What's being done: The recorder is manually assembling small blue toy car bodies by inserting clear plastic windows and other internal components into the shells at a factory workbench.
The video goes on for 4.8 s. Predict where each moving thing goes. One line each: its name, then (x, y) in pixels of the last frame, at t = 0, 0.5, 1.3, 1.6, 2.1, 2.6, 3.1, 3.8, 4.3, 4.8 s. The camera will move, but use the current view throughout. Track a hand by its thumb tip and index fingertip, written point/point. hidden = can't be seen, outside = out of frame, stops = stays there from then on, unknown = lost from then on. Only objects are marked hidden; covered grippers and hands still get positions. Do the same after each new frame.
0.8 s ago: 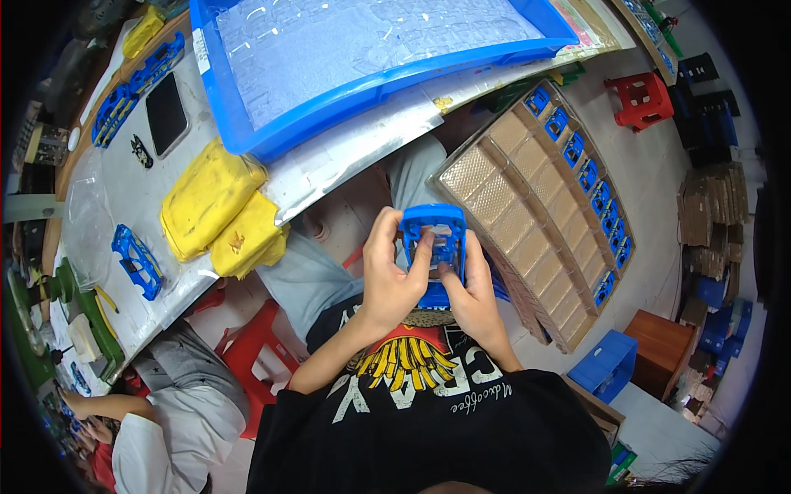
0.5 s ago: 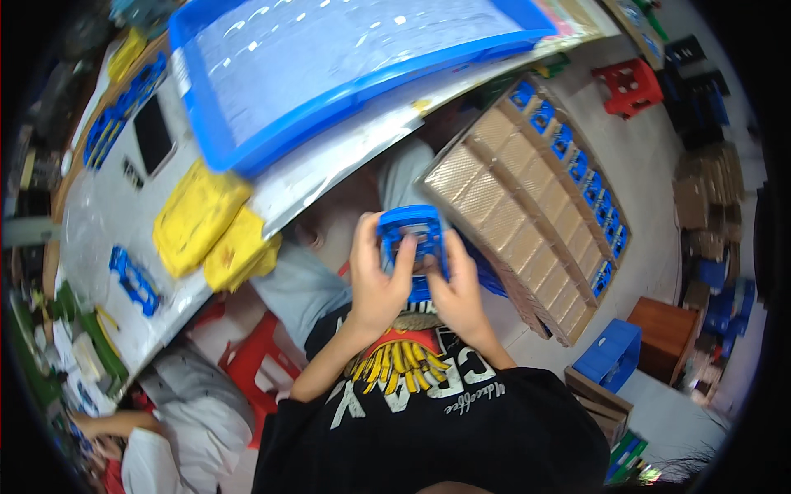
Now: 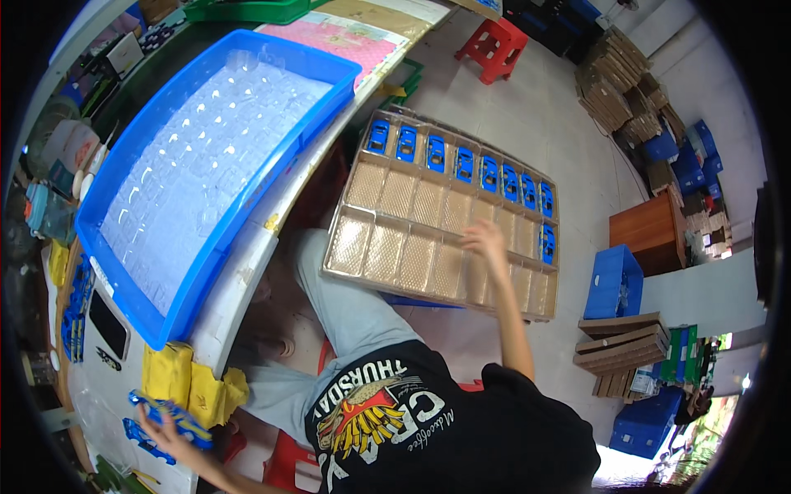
blue toy car shell: (173, 420) (144, 392) (142, 405) stops
blue toy car shell: (548, 243) (548, 243) (600, 253) (634, 260) (644, 178) (618, 28) (484, 265) (391, 277) (383, 286) (373, 292)
clear plastic car window: hidden hidden hidden hidden hidden (123, 261) (169, 301) (329, 396) (238, 448) hidden
left hand: (158, 411)/(139, 401) (123, 424)/(109, 423) (135, 272)/(103, 251) (153, 233)/(125, 215) (163, 247)/(127, 232) (136, 260)/(128, 253) (128, 334)/(130, 292) (330, 434)/(337, 434) (258, 439)/(244, 430) (275, 385)/(259, 382)
right hand: (488, 227)/(492, 219) (553, 275)/(557, 278) (388, 246)/(431, 187) (511, 222)/(601, 155) unknown

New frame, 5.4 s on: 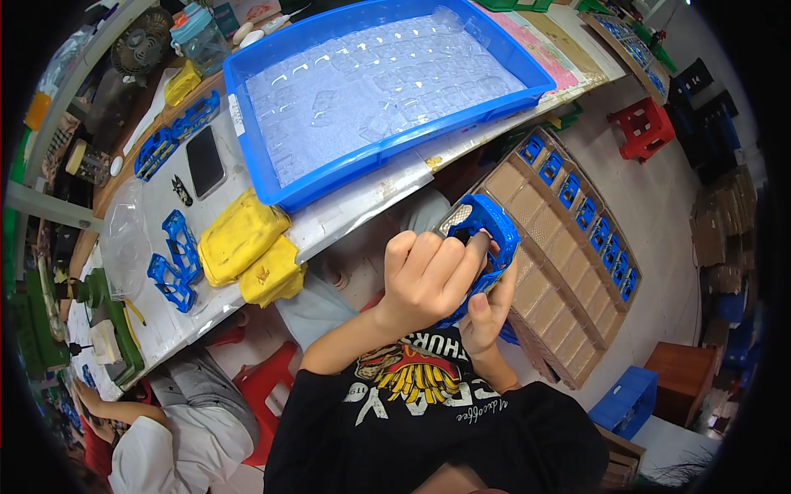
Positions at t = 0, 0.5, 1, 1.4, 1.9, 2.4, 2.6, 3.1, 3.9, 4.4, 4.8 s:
blue toy car shell: (484, 253) (489, 263) (488, 266) (485, 264) (488, 260) (481, 262) (475, 263) (467, 271) (465, 291) (469, 292) (472, 291)
left hand: (472, 248)/(472, 234) (469, 272)/(466, 262) (466, 264)/(463, 255) (462, 256)/(463, 245) (458, 256)/(456, 254) (383, 246)/(384, 249) (294, 232)/(290, 235) (334, 254)/(328, 232) (420, 313)/(411, 297) (418, 316)/(417, 291) (423, 307)/(419, 290)
right hand: (478, 300)/(491, 236) (485, 309)/(498, 241) (489, 310)/(493, 240) (484, 308)/(494, 238) (488, 301)/(509, 235) (486, 301)/(500, 234) (484, 301)/(497, 234) (496, 288)/(467, 228) (494, 284)/(412, 256) (498, 284)/(423, 257) (501, 286)/(429, 256)

